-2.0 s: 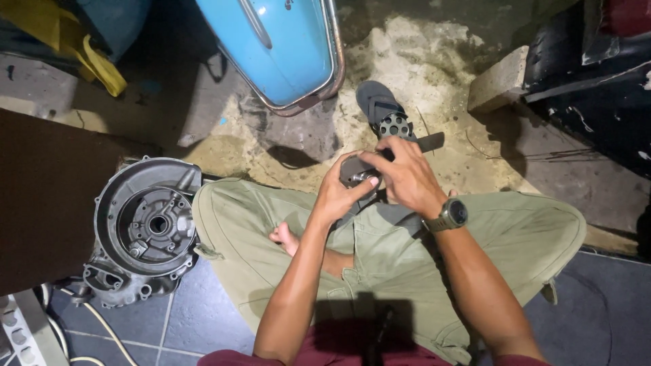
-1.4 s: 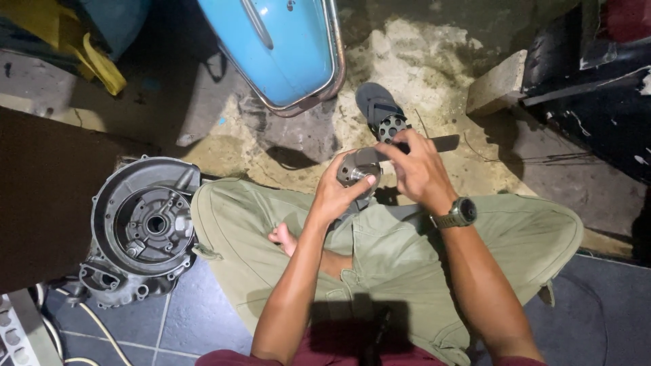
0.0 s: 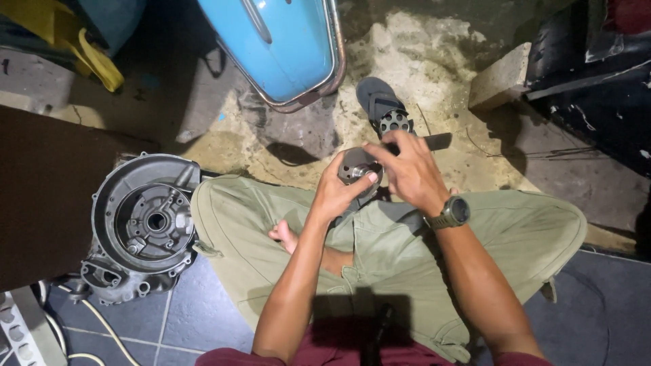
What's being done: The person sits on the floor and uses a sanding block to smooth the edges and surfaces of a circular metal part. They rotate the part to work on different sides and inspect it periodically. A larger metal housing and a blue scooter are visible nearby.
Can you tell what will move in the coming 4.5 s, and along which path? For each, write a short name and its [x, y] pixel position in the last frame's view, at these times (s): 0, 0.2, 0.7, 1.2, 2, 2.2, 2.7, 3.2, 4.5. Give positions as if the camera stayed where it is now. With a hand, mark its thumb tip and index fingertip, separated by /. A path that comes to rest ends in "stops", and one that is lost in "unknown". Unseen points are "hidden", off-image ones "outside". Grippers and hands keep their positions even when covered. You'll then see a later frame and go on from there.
right hand: [384, 156]/[365, 147] [390, 156]/[370, 146] [383, 160]/[365, 153] [393, 154]/[371, 145] [390, 157]/[374, 144] [385, 159]/[369, 151] [381, 162]/[367, 152] [384, 163]/[369, 151] [391, 160]/[380, 140]

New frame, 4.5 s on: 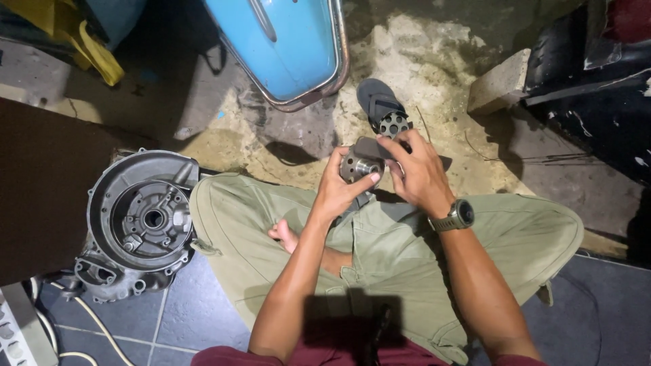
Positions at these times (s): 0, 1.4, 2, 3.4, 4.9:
round perforated metal part with hub: [360, 167] [357, 163] [349, 156] [339, 149] [337, 150]
flat dark sanding block: [403, 155] [401, 155] [400, 155] [395, 158] [387, 161]
left hand: [380, 177]/[360, 152] [380, 174]/[360, 150] [372, 168]/[352, 145] [358, 159]/[327, 137] [354, 161]/[320, 147]
right hand: [389, 161]/[378, 140] [390, 159]/[385, 134] [389, 160]/[383, 134] [383, 164]/[381, 137] [376, 165]/[374, 142]

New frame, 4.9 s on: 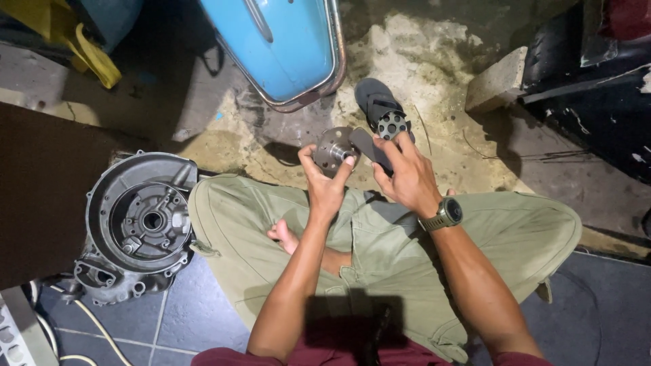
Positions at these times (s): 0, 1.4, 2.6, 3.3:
round perforated metal part with hub: [337, 150] [331, 147] [315, 153] [308, 156]
flat dark sanding block: [387, 161] [380, 161] [374, 155] [359, 157]
left hand: [354, 161]/[319, 147] [347, 154]/[321, 140] [327, 162]/[298, 158] [318, 164]/[294, 163]
right hand: [376, 165]/[374, 142] [372, 169]/[372, 144] [367, 162]/[363, 135] [351, 161]/[347, 138]

